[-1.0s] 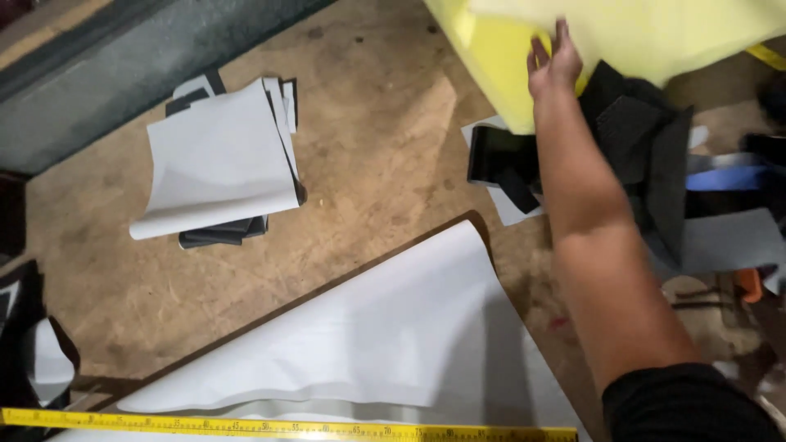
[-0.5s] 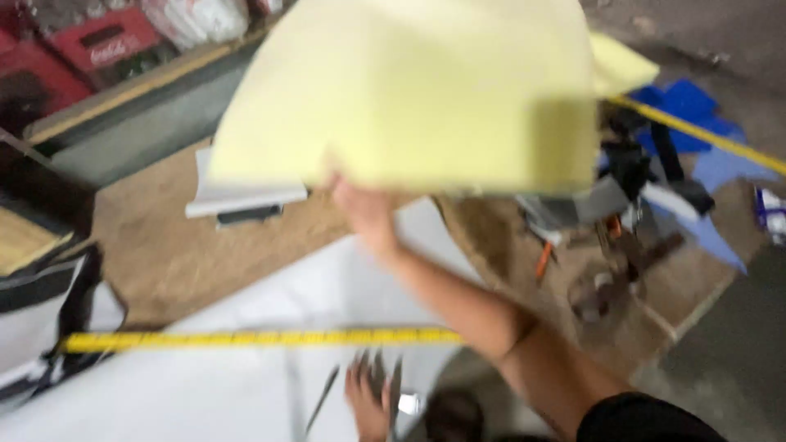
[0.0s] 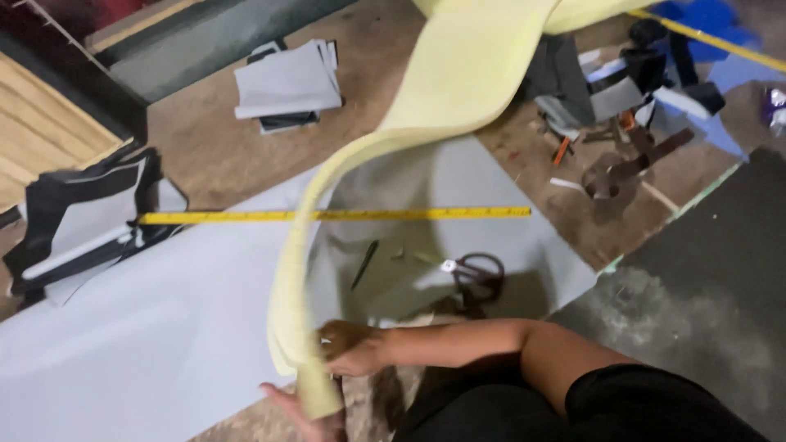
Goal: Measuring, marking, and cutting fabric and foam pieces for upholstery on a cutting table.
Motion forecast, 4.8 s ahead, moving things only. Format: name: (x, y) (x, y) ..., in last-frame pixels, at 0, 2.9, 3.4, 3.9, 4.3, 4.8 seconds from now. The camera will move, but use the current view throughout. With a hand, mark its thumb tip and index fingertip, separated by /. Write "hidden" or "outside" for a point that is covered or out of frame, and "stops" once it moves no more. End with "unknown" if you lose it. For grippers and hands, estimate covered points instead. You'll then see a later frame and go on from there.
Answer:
yellow foam sheet: (387, 138) hidden outside (269, 404) outside outside
right hand: (314, 374)/(311, 371) (340, 305)/(335, 299) (210, 386)/(218, 351) (223, 302)/(231, 274) (209, 318)/(214, 298) (258, 338)/(268, 325)

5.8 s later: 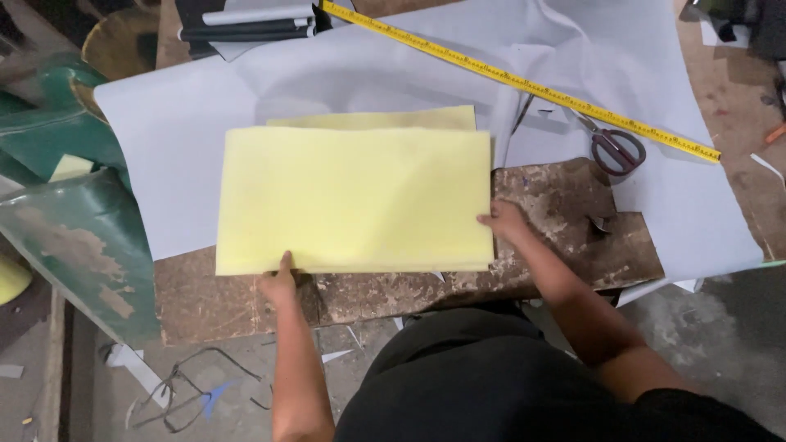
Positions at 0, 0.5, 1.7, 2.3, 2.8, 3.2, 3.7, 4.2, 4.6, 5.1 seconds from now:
yellow foam sheet: (356, 194) (356, 194) (380, 210) (377, 193) (374, 210) (371, 218) stops
long black vinyl strip: hidden hidden hidden hidden hidden hidden outside outside (541, 170) (576, 180)
folded black vinyl piece: hidden hidden hidden hidden hidden hidden hidden outside (541, 180) (574, 189)
left hand: (285, 252)/(276, 266) (295, 250)/(250, 270) (353, 233)/(323, 231) (439, 193)/(408, 188) (434, 206)/(402, 200) unknown
right hand: (476, 218)/(482, 207) (469, 228)/(485, 218) (494, 238)/(505, 223) (513, 10)/(515, 15) outside outside outside outside (615, 203)/(600, 197) (637, 182)/(644, 175)

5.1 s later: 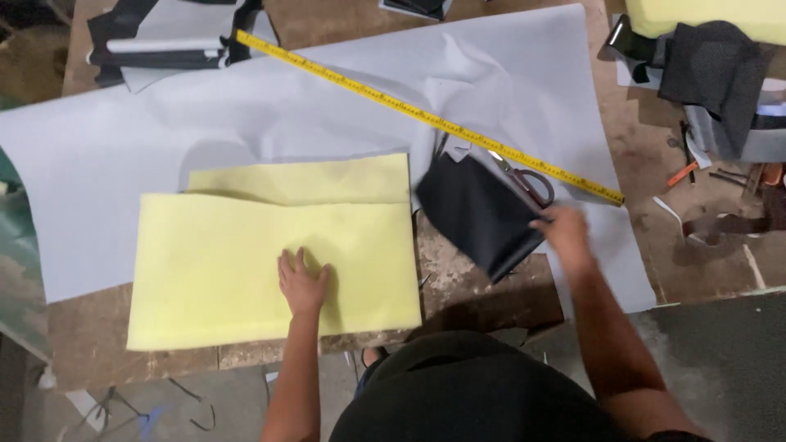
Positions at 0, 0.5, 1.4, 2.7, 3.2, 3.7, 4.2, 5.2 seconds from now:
yellow foam sheet: (276, 255) (276, 255) (276, 255) (290, 233) (285, 231) (282, 231) (294, 236) (292, 256)
long black vinyl strip: (479, 215) (500, 215) (304, 307) (292, 283) (285, 285) (282, 288) (297, 292) (315, 314)
folded black vinyl piece: (483, 221) (524, 259) (505, 229) stops
left hand: (327, 266)/(301, 248) (286, 290)/(266, 278) (214, 340)/(196, 322) (155, 299)/(154, 305) (143, 302)/(139, 310) (147, 304)/(139, 313) (152, 327)/(139, 342) (201, 325)/(173, 336)
right hand: (531, 221)/(539, 212) (551, 192)/(553, 177) (390, 288)/(404, 248) (397, 269)/(410, 259) (400, 270)/(411, 258) (400, 268)/(415, 257) (425, 265)/(450, 255) (411, 290)/(437, 289)

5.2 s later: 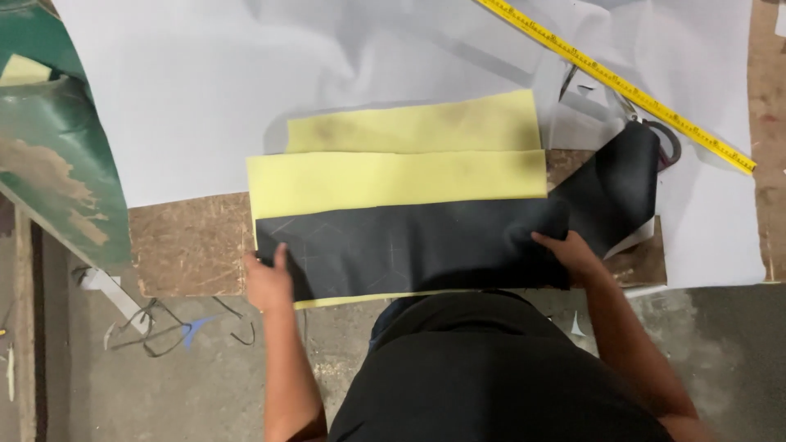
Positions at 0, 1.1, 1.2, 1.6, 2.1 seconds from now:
long black vinyl strip: (411, 248) (395, 249) (390, 245) (394, 240) (402, 244)
left hand: (286, 246)/(256, 254) (256, 259)/(255, 267) (262, 256)/(255, 268) (303, 236)/(283, 220) (350, 232)/(315, 213)
right hand: (526, 235)/(543, 237) (529, 224)/(539, 222) (530, 223)/(540, 221) (529, 221)/(556, 211) (586, 219)/(594, 208)

